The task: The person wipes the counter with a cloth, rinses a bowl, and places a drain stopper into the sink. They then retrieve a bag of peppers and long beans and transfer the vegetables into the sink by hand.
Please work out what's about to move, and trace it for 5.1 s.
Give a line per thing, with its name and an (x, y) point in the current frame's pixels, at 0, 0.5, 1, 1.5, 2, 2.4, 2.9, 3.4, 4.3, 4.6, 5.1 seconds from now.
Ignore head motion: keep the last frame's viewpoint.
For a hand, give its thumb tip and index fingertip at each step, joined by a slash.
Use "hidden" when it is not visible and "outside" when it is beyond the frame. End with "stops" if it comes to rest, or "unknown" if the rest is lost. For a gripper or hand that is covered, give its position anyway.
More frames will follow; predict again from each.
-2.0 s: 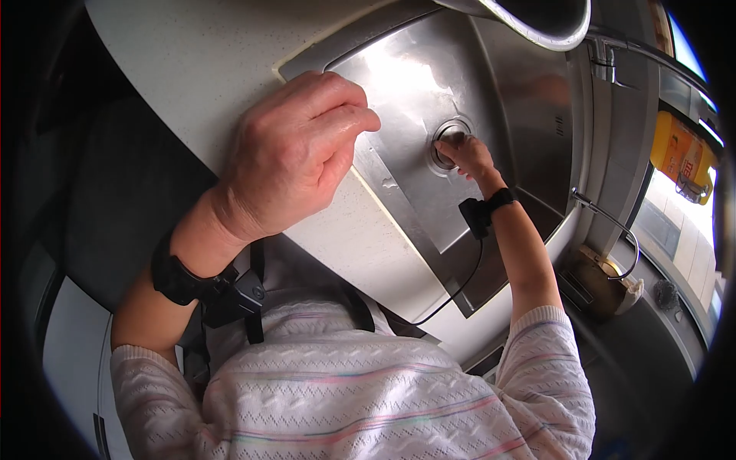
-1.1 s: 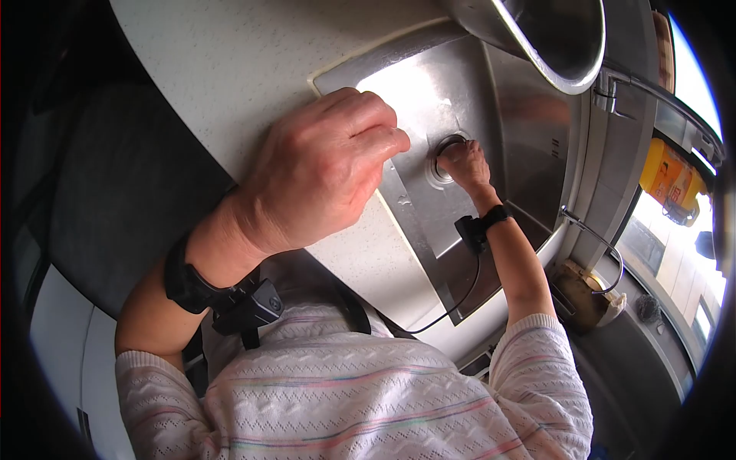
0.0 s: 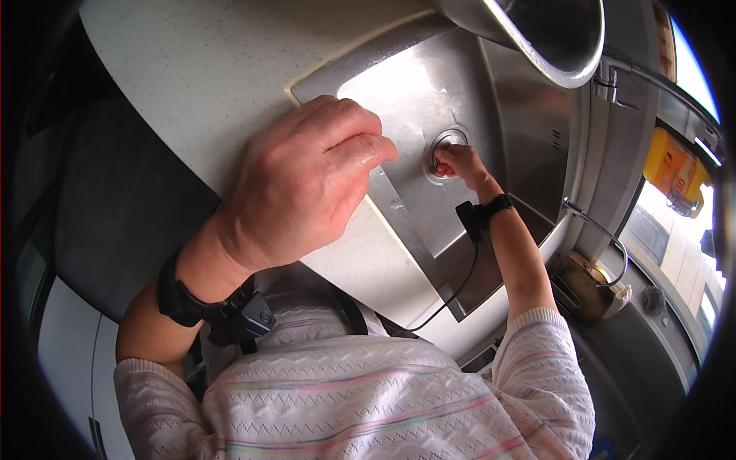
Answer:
left hand: (350, 154)/(382, 151) (360, 158)/(390, 160) (339, 163)/(363, 166) (348, 160)/(378, 157) (294, 238)/(318, 236) (109, 298)/(107, 295) (37, 302)/(35, 300) unknown
right hand: (436, 150)/(439, 160) (446, 141)/(442, 158) (441, 143)/(443, 161) (448, 135)/(440, 152) (502, 152)/(489, 153) (420, 231)/(409, 221) unknown

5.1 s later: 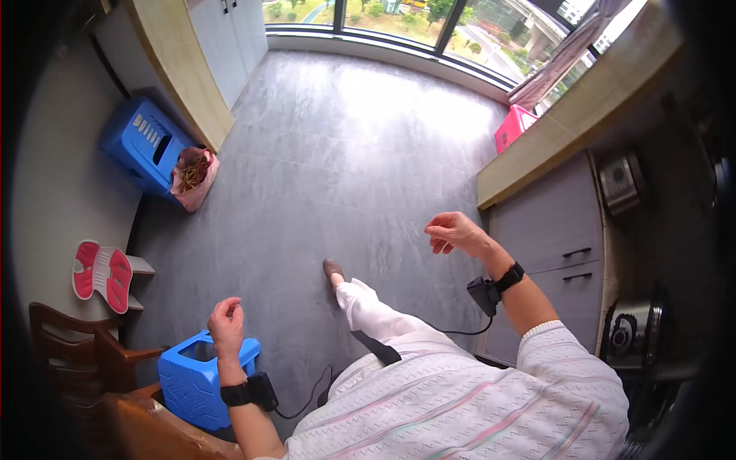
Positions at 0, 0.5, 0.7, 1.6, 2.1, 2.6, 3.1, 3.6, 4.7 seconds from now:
pink tote bag of vegetables: (194, 177) (194, 177) (194, 177) (201, 176) (208, 168) (229, 168) (222, 181) (219, 168) (214, 144)
left hand: (237, 310)/(237, 304) (142, 225)/(144, 222) (132, 198)/(134, 196) (171, 182)/(172, 193) (163, 160)/(164, 165) (174, 129)/(173, 134) (189, 124)/(188, 131) (194, 107)/(192, 114) (183, 97)/(182, 101)
right hand: (426, 228)/(424, 234) (222, 98)/(225, 105) (202, 109)/(206, 114) (198, 144)/(204, 143) (219, 134)/(222, 136) (232, 149)/(234, 155) (199, 167)/(197, 176) (182, 146)/(183, 153) (177, 137)/(178, 141)

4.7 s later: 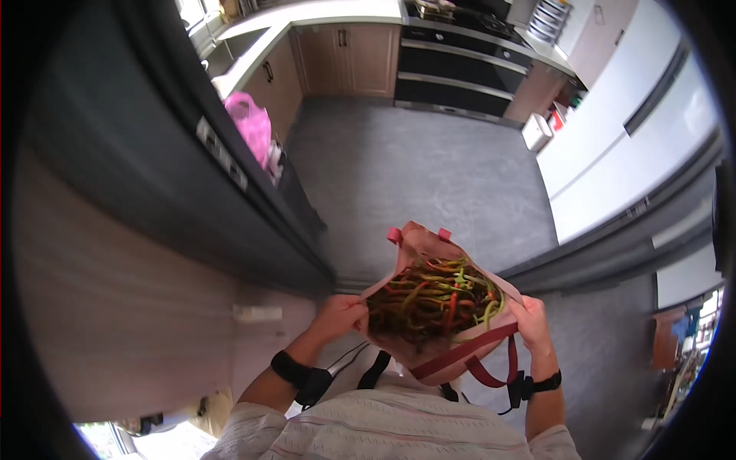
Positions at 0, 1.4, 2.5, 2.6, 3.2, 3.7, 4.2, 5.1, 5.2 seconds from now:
pink tote bag of vegetables: (435, 304) (460, 317) (381, 259) (373, 263) (399, 288) (403, 293) (409, 296) (421, 286) (417, 280)
chrome faucet handle: hidden (479, 211) (260, 124) (253, 125) (264, 172) stops
handful of long peppers: hidden hidden hidden hidden hidden (331, 319) (338, 326) (323, 218) (312, 183)
left hand: (365, 310)/(369, 317) (474, 406)/(460, 399) (449, 362)/(420, 354) (444, 377)/(414, 369) (437, 373)/(412, 363) (422, 360)/(400, 350) (418, 371)/(396, 363) (421, 367)/(400, 360) (417, 361)/(396, 353)
right hand: (510, 301)/(503, 308) (484, 260)/(475, 268) (263, 109)/(244, 114) (260, 111)/(243, 116) (396, 223)/(373, 233) (383, 286)/(349, 309) (391, 296)/(349, 317) (395, 217)/(371, 226) (373, 178)/(364, 188)

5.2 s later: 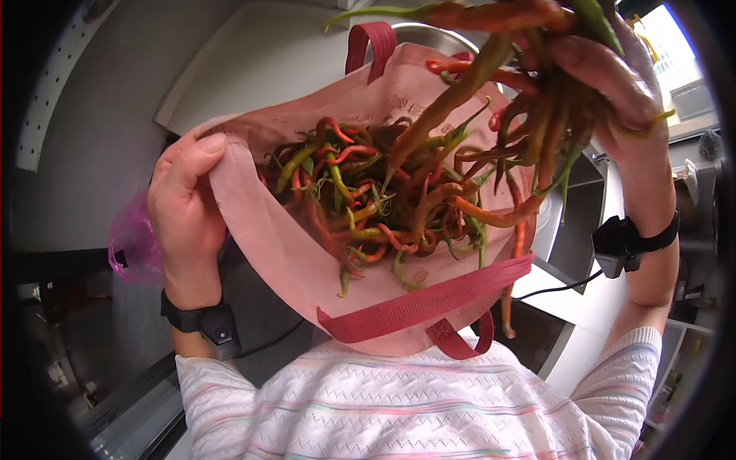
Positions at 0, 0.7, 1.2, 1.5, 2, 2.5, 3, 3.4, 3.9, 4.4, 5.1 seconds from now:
pink tote bag of vegetables: (374, 205) (401, 183) (389, 166) (386, 157) (414, 159) (423, 180) (422, 177) (415, 178) (394, 180) (388, 187) (414, 173)
handful of long peppers: (535, 69) (578, 157) hidden hidden hidden hidden hidden (516, 192) (516, 192) (516, 192) hidden
orange-yellow pepper: hidden hidden hidden (410, 153) (462, 114) (455, 114) (460, 108) (516, 119) (567, 199) (592, 259) (592, 259)
left hand: (207, 142)/(238, 119) (246, 112)/(276, 97) (260, 103)/(292, 92) (256, 99)/(290, 85) (277, 88)/(308, 75) (304, 80)/(323, 76) (314, 91)/(322, 105) (305, 99)/(318, 93) (292, 102)/(300, 101) (271, 93)/(286, 95) (293, 84)/(320, 72)
right hand: (572, 64)/(544, 18) (610, 152)/(609, 112) (404, 174)/(414, 167) (414, 157)/(418, 151) (509, 101)/(492, 102) (524, 125)/(516, 118) (525, 122)/(519, 113) (572, 151)/(571, 134) (584, 213)/(584, 211) (598, 271)/(601, 270) (385, 198)/(358, 120)

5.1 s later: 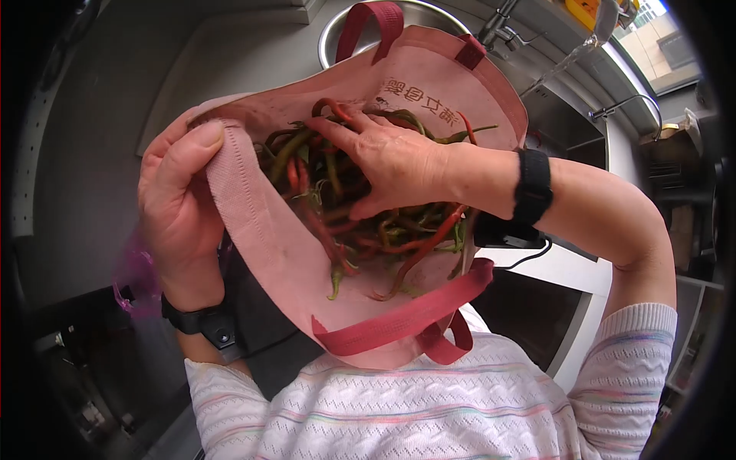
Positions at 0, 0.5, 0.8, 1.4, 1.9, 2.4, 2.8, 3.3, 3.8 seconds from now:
pink tote bag of vegetables: (368, 195) (371, 187) (349, 194) (354, 207) (372, 203) (373, 210) (349, 212) (367, 203) (379, 196)
handful of long peppers: hidden (337, 157) (323, 160) (428, 106) (613, 103) hidden hidden hidden hidden
handful of long peppers: hidden hidden hidden hidden hidden hidden (390, 158) (396, 153) (624, 27)
left hand: (208, 130)/(238, 101) (241, 127)/(267, 108) (221, 147)/(245, 121) (197, 156)/(221, 126) (209, 146)/(234, 119) (215, 142)/(243, 119) (195, 154)/(223, 134) (204, 153)/(229, 129) (213, 146)/(238, 119)
right hand: (360, 204)/(316, 123) (353, 179)/(299, 138) (331, 176)/(290, 157) (464, 111)/(439, 35) (634, 125)/(632, 80) (433, 197)/(386, 154) (422, 201)/(371, 184) (408, 202)/(381, 192) (640, 33)/(627, 8)

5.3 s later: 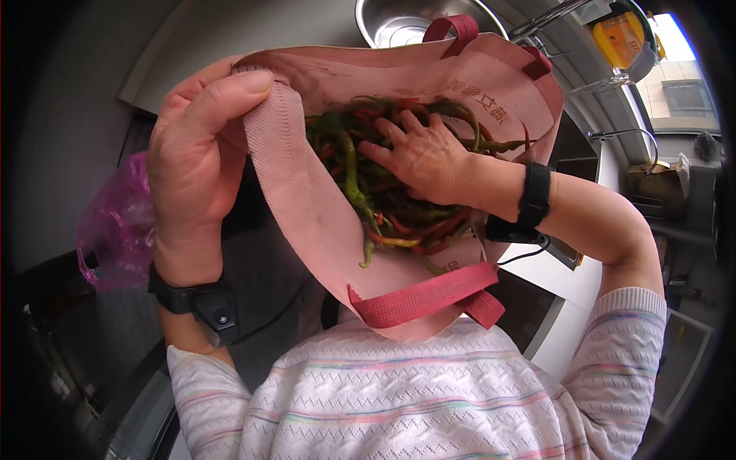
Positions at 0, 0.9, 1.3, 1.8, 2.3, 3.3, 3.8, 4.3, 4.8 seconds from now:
pink tote bag of vegetables: (397, 184) (439, 203) (462, 193) (458, 212) (456, 196) (442, 195) (441, 192) (436, 189) (418, 193)
handful of long peppers: (397, 149) (536, 95) (618, 96) (658, 72) (691, 137) hidden hidden hidden hidden
green pepper with red tip: hidden hidden hidden hidden hidden (508, 157) (614, 144) hidden hidden
left hand: (246, 73)/(278, 58) (234, 81)/(273, 56) (243, 68)/(275, 57) (263, 67)/(296, 60) (266, 67)/(299, 53) (265, 80)/(301, 62) (261, 73)/(296, 57) (266, 72)/(303, 58) (261, 77)/(294, 62)
right hand: (412, 184)/(366, 141) (539, 152)/(554, 64) (602, 150)/(611, 63) unknown

